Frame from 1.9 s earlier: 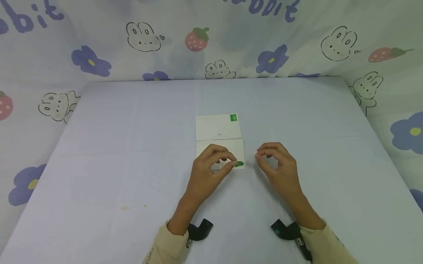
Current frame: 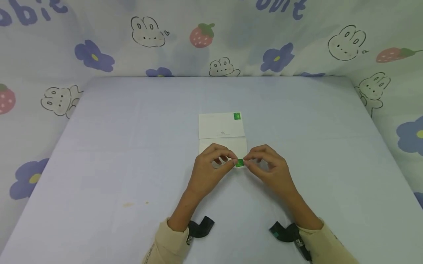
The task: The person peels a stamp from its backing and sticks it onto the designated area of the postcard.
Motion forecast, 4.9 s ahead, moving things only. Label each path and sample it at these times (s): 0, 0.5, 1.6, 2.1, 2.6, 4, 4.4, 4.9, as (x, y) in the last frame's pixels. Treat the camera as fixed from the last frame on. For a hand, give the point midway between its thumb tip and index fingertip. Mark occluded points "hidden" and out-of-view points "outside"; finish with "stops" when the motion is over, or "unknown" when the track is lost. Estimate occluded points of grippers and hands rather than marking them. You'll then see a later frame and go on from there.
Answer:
green postage stamp: (240, 163) (242, 161) (246, 155) (247, 154) (248, 151) (243, 142) stops
left hand: (230, 161) (230, 158) (207, 152) (201, 153) stops
right hand: (240, 164) (240, 163) (245, 156) (246, 155) (247, 152) (242, 144) stops

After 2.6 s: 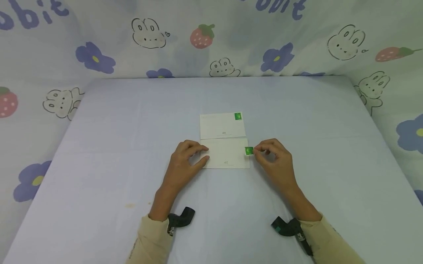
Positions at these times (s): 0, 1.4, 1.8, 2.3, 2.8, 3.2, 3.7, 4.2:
green postage stamp: (249, 151) (244, 142) stops
right hand: (248, 152) (243, 144) (242, 143) (241, 143) (241, 145) (241, 144) (242, 140) (238, 144)

